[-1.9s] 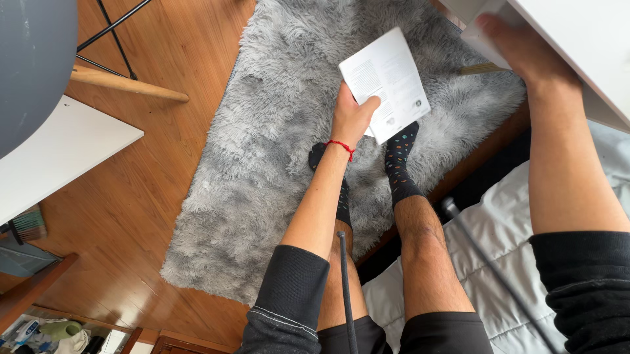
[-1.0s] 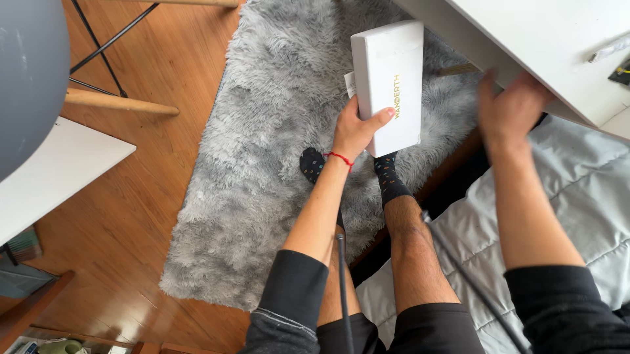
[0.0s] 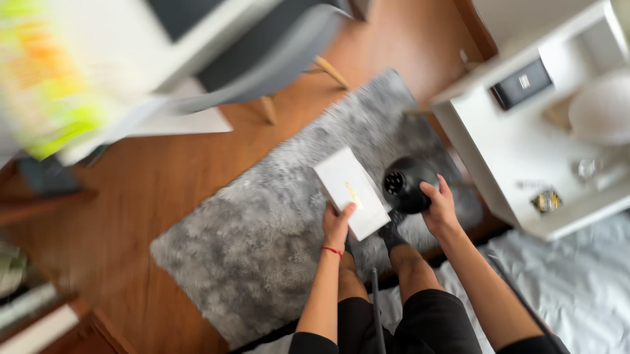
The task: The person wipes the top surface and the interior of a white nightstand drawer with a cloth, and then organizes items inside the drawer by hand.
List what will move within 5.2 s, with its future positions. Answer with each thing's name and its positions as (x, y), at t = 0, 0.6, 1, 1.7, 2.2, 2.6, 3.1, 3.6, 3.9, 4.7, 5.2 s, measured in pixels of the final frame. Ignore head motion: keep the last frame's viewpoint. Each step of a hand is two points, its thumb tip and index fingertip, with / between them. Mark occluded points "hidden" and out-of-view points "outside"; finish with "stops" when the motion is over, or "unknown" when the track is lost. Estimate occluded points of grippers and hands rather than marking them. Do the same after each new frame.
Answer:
white paper leaflet: (325, 213) (201, 317) outside outside outside outside outside outside outside outside outside
white box with gold lettering: (352, 193) outside outside outside outside outside outside outside outside outside outside
black hair dryer diffuser: (409, 185) (179, 249) outside outside outside outside outside outside outside stops
left hand: (352, 205)/(345, 194) outside/(158, 329) outside outside outside outside outside outside outside outside outside
right hand: (424, 185)/(431, 171) (179, 246)/(193, 223) outside/(8, 323) outside outside outside outside outside outside outside outside

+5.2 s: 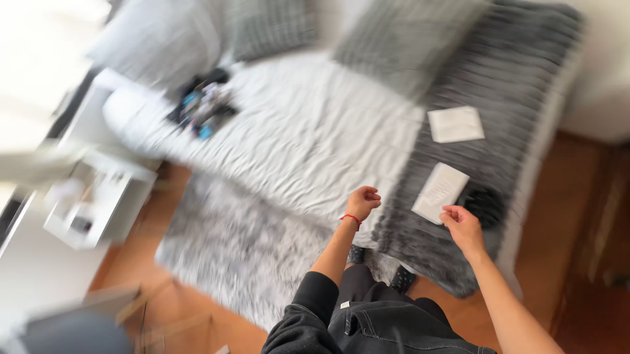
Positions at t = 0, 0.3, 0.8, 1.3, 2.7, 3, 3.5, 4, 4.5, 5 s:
white wipe cloth: hidden hidden outside outside outside (74, 340) (92, 272) (97, 262) (94, 260) (83, 252)
left hand: (377, 203)/(376, 192) (318, 225)/(312, 217) (234, 286)/(234, 282) (179, 342)/(181, 338) outside (104, 324)/(102, 322) (104, 281)/(105, 279) (110, 260)/(111, 254) (91, 257)/(102, 254) (119, 255)/(116, 250)
right hand: (442, 215)/(443, 209) (364, 199)/(361, 196) (258, 246)/(257, 246) (165, 294)/(166, 297) (104, 317)/(109, 316) (97, 333)/(100, 325) (120, 245)/(121, 247) (113, 232)/(115, 232) (130, 242)/(135, 242) (123, 219)/(109, 235)

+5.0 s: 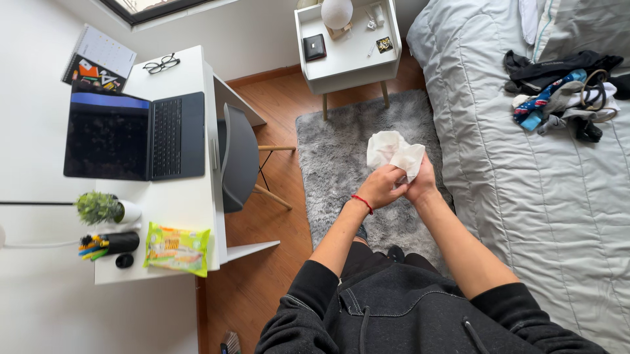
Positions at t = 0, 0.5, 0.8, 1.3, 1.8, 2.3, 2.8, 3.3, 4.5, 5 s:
white wipe cloth: (394, 153) (387, 105) (382, 98) (360, 80) hidden hidden hidden hidden (372, 90) (323, 66)
left hand: (405, 186)/(405, 176) (359, 142)/(360, 136) (348, 122)/(348, 119) (316, 88)/(310, 81) (307, 67)/(303, 60) stops
right hand: (424, 144)/(396, 141) (415, 103)/(396, 101) (402, 96)/(389, 103) (363, 76)/(364, 77) (359, 58)/(362, 50) (321, 74)/(321, 68) (327, 95)/(329, 86) (368, 84)/(365, 79) (382, 96)/(378, 88) (319, 86)/(317, 70)

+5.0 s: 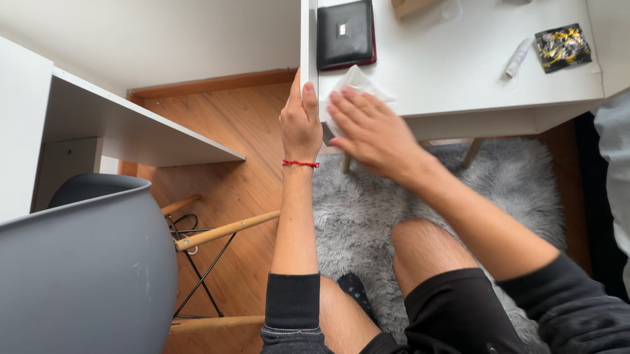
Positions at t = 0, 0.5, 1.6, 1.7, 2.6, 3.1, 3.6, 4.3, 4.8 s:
white wipe cloth: (356, 90) (343, 90) (462, 81) (473, 77) (467, 68) (415, 81) (440, 91) (424, 85) (523, 113)
small clear plastic piece: (451, 10) (451, 10) (451, 10) (451, 10) (401, 55) (375, 77) (371, 81) (356, 91) (355, 90)
left hand: (306, 86)/(304, 67) (308, 90)/(304, 72) (328, 83)/(313, 57) (398, 72)/(409, 47) (398, 73)/(427, 32) (375, 87)/(371, 84) (374, 84)/(367, 83) (358, 90)/(352, 92) (357, 92)/(353, 93)
right hand: (337, 141)/(336, 98) (346, 126)/(326, 99) (428, 87)/(458, 48) (433, 95)/(464, 56) (415, 124)/(439, 65) (409, 41)/(416, 10) (431, 58)/(459, 16) (418, 47)/(436, 10) (511, 130)/(521, 95)

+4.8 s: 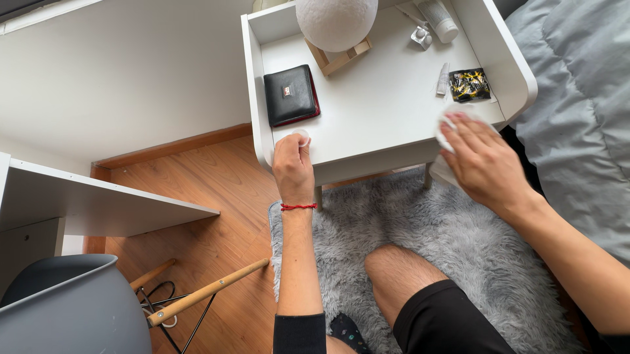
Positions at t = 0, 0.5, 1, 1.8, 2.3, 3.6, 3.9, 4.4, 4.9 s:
white wipe cloth: (451, 138) (479, 151) (469, 187) outside hidden hidden hidden hidden hidden
black and yellow foil packet: (469, 85) (469, 85) (439, 151) hidden hidden hidden hidden hidden hidden
small clear plastic piece: (303, 139) (304, 138) (316, 177) hidden hidden hidden hidden hidden hidden
left hand: (309, 138)/(305, 140) (309, 137)/(306, 138) (338, 171)/(326, 178) unknown
right hand: (444, 153)/(445, 124) (483, 124)/(486, 100) (448, 159)/(452, 140) unknown

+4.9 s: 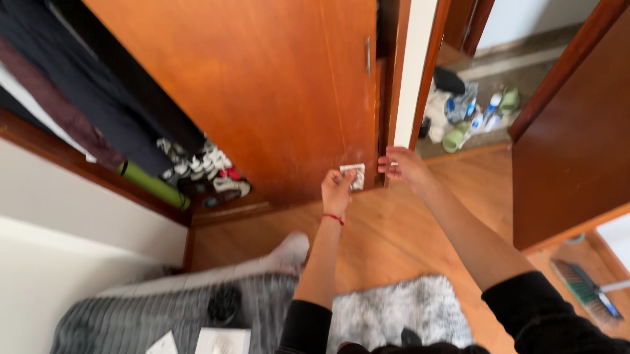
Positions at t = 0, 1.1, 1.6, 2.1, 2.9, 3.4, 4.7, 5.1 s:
black and yellow foil packet: (352, 177) (330, 92) (335, 81) (318, 87) (272, 118) (242, 124) (297, 146) (307, 158)
wooden sliding wardrobe door: (276, 93) (265, 18) (279, 14) (256, 12) (178, 37) (143, 67) (143, 90) (143, 90)
wooden drawer with metal handle: hidden hidden hidden (363, 131) (363, 131) (363, 131) (336, 116) (341, 148)
left hand: (352, 170)/(343, 181) (329, 88)/(323, 97) (333, 77)/(329, 88) (316, 83)/(314, 94) (270, 113)/(268, 123) (239, 121)/(239, 131) (295, 142)/(292, 152) (307, 152)/(301, 163)
right hand: (391, 152)/(387, 150) (365, 32)/(368, 33) (368, 36)/(367, 35) (347, 45)/(347, 41) (271, 63)/(270, 59) (232, 78)/(234, 73) (331, 139)/(328, 133) (337, 173)/(341, 173)

